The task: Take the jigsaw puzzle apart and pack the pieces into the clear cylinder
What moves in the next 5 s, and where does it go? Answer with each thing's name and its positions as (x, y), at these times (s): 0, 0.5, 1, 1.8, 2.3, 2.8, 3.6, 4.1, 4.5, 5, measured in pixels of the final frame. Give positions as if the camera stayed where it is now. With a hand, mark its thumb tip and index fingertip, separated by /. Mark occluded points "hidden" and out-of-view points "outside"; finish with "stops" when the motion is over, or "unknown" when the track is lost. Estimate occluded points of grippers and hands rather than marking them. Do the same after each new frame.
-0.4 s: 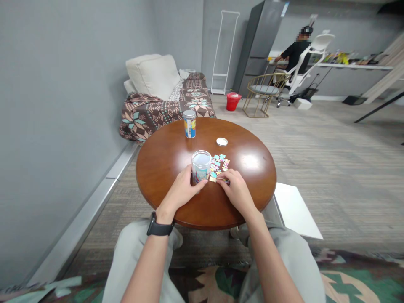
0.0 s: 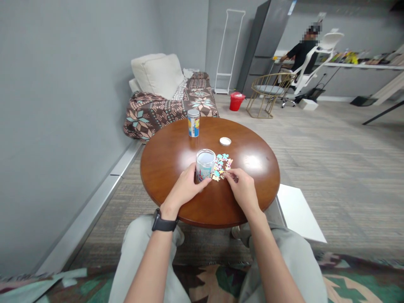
clear plastic cylinder: (205, 166) (210, 170) (214, 177) (205, 165) (205, 165) (206, 165) (206, 165) (205, 165) (205, 165) (208, 167)
small bunch of jigsaw pieces: (226, 174) (233, 167) (228, 172) hidden hidden hidden hidden hidden hidden hidden
left hand: (210, 179)/(205, 167) (210, 183)/(207, 168) (213, 190)/(213, 170) (210, 180)/(205, 168) stops
right hand: (226, 174)/(223, 175) (233, 168)/(233, 167) (233, 175)/(225, 173) (234, 193)/(237, 175) (235, 189)/(233, 185) (234, 185)/(227, 178) (232, 187)/(226, 181) (226, 189)/(224, 186) (226, 189)/(223, 184) (228, 187)/(229, 189)

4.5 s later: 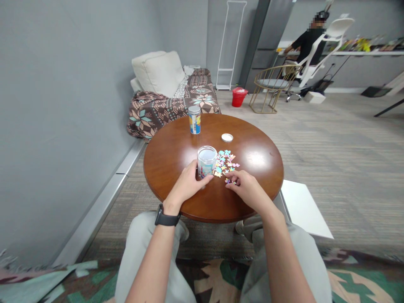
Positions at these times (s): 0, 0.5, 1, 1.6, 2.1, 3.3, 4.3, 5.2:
clear plastic cylinder: (207, 162) (209, 163) (209, 163) (209, 162) (209, 163) (216, 171) (213, 165) (205, 160)
small bunch of jigsaw pieces: (231, 182) (233, 186) (232, 187) (232, 190) (229, 189) (233, 170) hidden hidden
right hand: (229, 185)/(225, 180) (230, 182)/(231, 184) (233, 184)/(229, 185) (235, 190)/(236, 191) (231, 190)/(228, 188) (236, 169)/(233, 172) (244, 165)/(239, 159) (218, 169)/(214, 169)

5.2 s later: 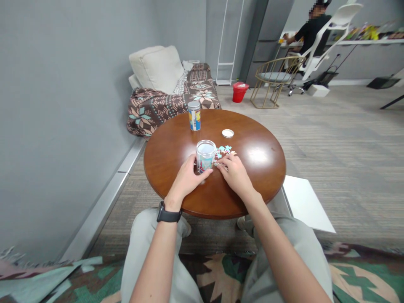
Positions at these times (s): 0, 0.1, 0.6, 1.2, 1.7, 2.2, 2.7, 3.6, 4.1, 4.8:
clear plastic cylinder: (205, 157) (205, 157) (212, 161) (213, 163) (210, 159) (211, 158) (210, 159) (215, 163) (211, 159) (211, 160)
small bunch of jigsaw pieces: (217, 163) (218, 164) (231, 151) (228, 153) hidden hidden hidden hidden hidden hidden
small bunch of jigsaw pieces: hidden hidden (228, 172) (228, 172) (227, 171) (225, 174) (223, 171) (231, 155) hidden hidden
right hand: (219, 165)/(215, 165) (221, 164)/(216, 165) (232, 154)/(226, 149) (229, 158)/(224, 154) (226, 175)/(224, 171) (227, 172)/(223, 173) (227, 172)/(221, 170) (237, 161)/(226, 155) (237, 179)/(241, 165) (242, 177)/(238, 172)

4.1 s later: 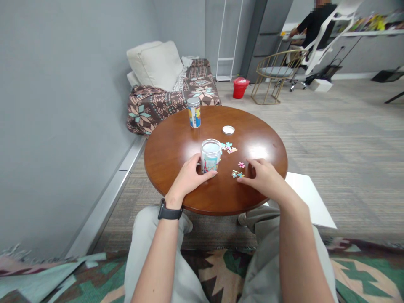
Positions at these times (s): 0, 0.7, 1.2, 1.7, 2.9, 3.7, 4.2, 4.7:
clear plastic cylinder: (211, 156) (211, 157) (210, 157) (210, 156) (214, 158) (209, 154) (194, 150) (193, 149)
small bunch of jigsaw pieces: (238, 174) (241, 170) (241, 169) (241, 169) (229, 170) hidden hidden hidden
left hand: (216, 172)/(210, 161) (216, 172)/(210, 158) (216, 172)/(210, 159) (216, 172)/(210, 158) (215, 173)/(209, 157) (212, 168)/(204, 156) (201, 161)/(192, 153) (200, 160)/(193, 154)
right hand: (238, 176)/(242, 161) (243, 174)/(238, 169) (242, 173)/(239, 168) (237, 168)/(243, 170) (232, 171)/(232, 172) (242, 154)/(235, 148) (205, 159)/(214, 146) (211, 155)/(211, 153)

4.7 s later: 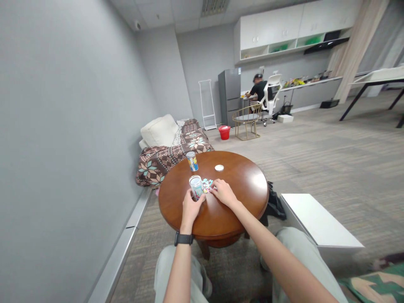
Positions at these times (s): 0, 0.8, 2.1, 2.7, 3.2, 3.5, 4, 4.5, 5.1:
right hand: (211, 190)/(211, 188) (214, 187)/(211, 189) (214, 188)/(211, 189) (214, 190)/(212, 187) (215, 191)/(211, 188) (216, 192)/(213, 190) (215, 188)/(211, 189) (214, 178)/(216, 179) (210, 183)/(212, 183)

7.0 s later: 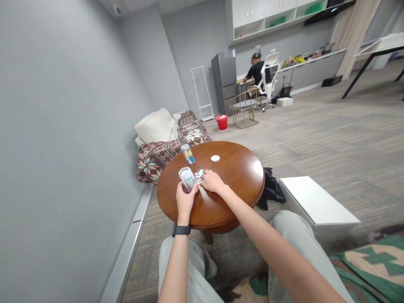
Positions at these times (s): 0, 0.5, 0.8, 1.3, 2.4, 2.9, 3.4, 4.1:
small bunch of jigsaw pieces: (201, 179) (205, 179) (206, 179) (201, 170) hidden hidden hidden hidden
right hand: (201, 183)/(201, 180) (204, 182)/(202, 180) (204, 179)/(203, 180) (203, 171)/(197, 169) (200, 186)/(198, 188) (202, 186)/(199, 185) (205, 185)/(200, 186) (202, 189)/(201, 188)

